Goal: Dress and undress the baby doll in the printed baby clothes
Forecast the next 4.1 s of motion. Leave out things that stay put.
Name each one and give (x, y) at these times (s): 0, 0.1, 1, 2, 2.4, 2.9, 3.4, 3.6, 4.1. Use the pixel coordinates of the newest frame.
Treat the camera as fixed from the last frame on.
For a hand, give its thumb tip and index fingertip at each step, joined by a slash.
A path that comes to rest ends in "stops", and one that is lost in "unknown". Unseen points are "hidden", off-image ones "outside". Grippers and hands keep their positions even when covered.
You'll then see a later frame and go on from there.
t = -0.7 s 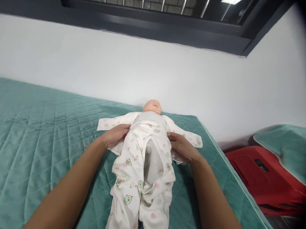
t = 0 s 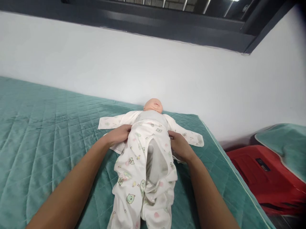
printed baby pants: (145, 170) (145, 170) (145, 169) (146, 169) (146, 168) (146, 169) (147, 169) (145, 171) (148, 161)
right hand: (165, 140)/(161, 139) (165, 139)/(160, 138) (162, 137)/(158, 132) (167, 138)/(161, 137) (169, 136)/(162, 132) (168, 133)/(168, 128) (165, 124)/(165, 124) (155, 125)/(159, 123) (155, 112)/(159, 118)

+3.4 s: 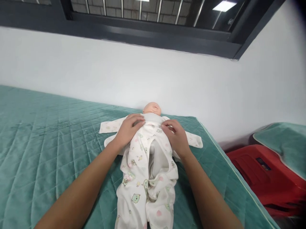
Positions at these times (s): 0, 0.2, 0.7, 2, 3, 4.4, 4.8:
printed baby pants: (148, 170) (146, 172) (148, 163) (148, 165) (147, 163) (149, 158) (152, 158)
left hand: (143, 122)/(144, 121) (148, 127)/(145, 125) (147, 115)/(142, 117) (140, 114)/(138, 117) (128, 148)/(132, 136) (141, 159)/(141, 144) (145, 159)/(146, 144)
right hand: (163, 126)/(163, 126) (153, 128)/(158, 126) (153, 115)/(158, 121) (163, 121)/(162, 125) (166, 161)/(161, 150) (160, 165)/(158, 149) (160, 167)/(162, 146)

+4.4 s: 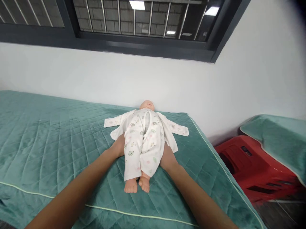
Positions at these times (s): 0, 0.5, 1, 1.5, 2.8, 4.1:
printed baby pants: (144, 141) (146, 140) (147, 140) (145, 142) (143, 149) (141, 155)
left hand: (137, 142)/(138, 132) (140, 141)/(142, 131) (140, 141)/(142, 132) (136, 138)/(138, 136) (121, 154)/(123, 156) (116, 204)/(119, 193)

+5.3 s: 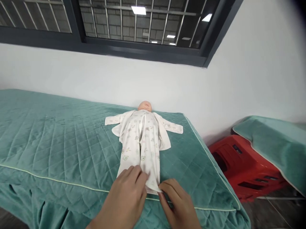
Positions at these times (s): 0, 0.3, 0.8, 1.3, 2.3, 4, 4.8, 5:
printed baby pants: (141, 146) (141, 144) (143, 138) (141, 134) (142, 134) (140, 142) stops
printed baby shirt: (162, 130) (162, 130) (162, 130) (162, 130) (162, 130) (157, 125) (151, 125) (147, 124)
left hand: (139, 183)/(148, 184) (138, 139)/(141, 141) (138, 111)/(138, 113) (135, 114)/(134, 117) (134, 109)/(133, 112) (126, 110)/(125, 115) (130, 120)/(137, 119) (129, 116)/(135, 116)
right hand: (161, 191)/(158, 190) (163, 153)/(161, 155) (152, 112)/(153, 114) (152, 115)/(154, 118) (154, 113)/(155, 117) (164, 120)/(166, 128) (164, 120)/(167, 125) (164, 116)/(164, 118)

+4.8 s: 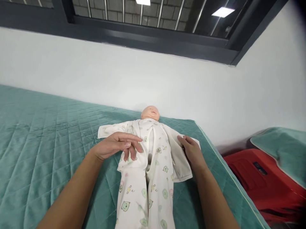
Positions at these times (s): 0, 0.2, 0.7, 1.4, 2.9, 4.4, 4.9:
printed baby shirt: (160, 145) (156, 146) (152, 145) (148, 145) (150, 141) (150, 143) (149, 143)
left hand: (131, 144)/(142, 141) (131, 137)/(139, 135) (135, 128)/(136, 123) (139, 130)/(143, 126) (152, 117)/(153, 119) (153, 119)/(153, 118) (151, 121)/(152, 119)
right hand: (177, 136)/(181, 144) (181, 134)/(179, 136) (172, 140)/(168, 141) (166, 125)/(167, 128) (155, 118)/(153, 120) (150, 124)/(152, 121) (152, 123)/(152, 120)

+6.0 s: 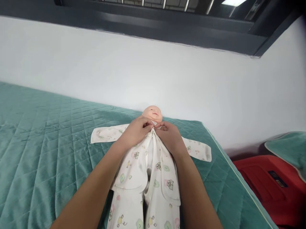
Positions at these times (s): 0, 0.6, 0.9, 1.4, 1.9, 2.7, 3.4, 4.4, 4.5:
left hand: (153, 125)/(155, 130) (154, 127)/(153, 128) (153, 127)/(157, 125) (149, 123)/(152, 121) (151, 122)/(152, 121) (150, 140)/(151, 141) (151, 141)/(151, 138) (148, 143)/(152, 137) (146, 143)/(149, 137)
right hand: (154, 128)/(156, 129) (154, 127)/(155, 129) (155, 127)/(155, 128) (154, 127)/(155, 128) (155, 127)/(155, 128) (158, 141)/(157, 144) (153, 142)/(153, 140) (148, 147)/(150, 142) (147, 148)/(151, 143)

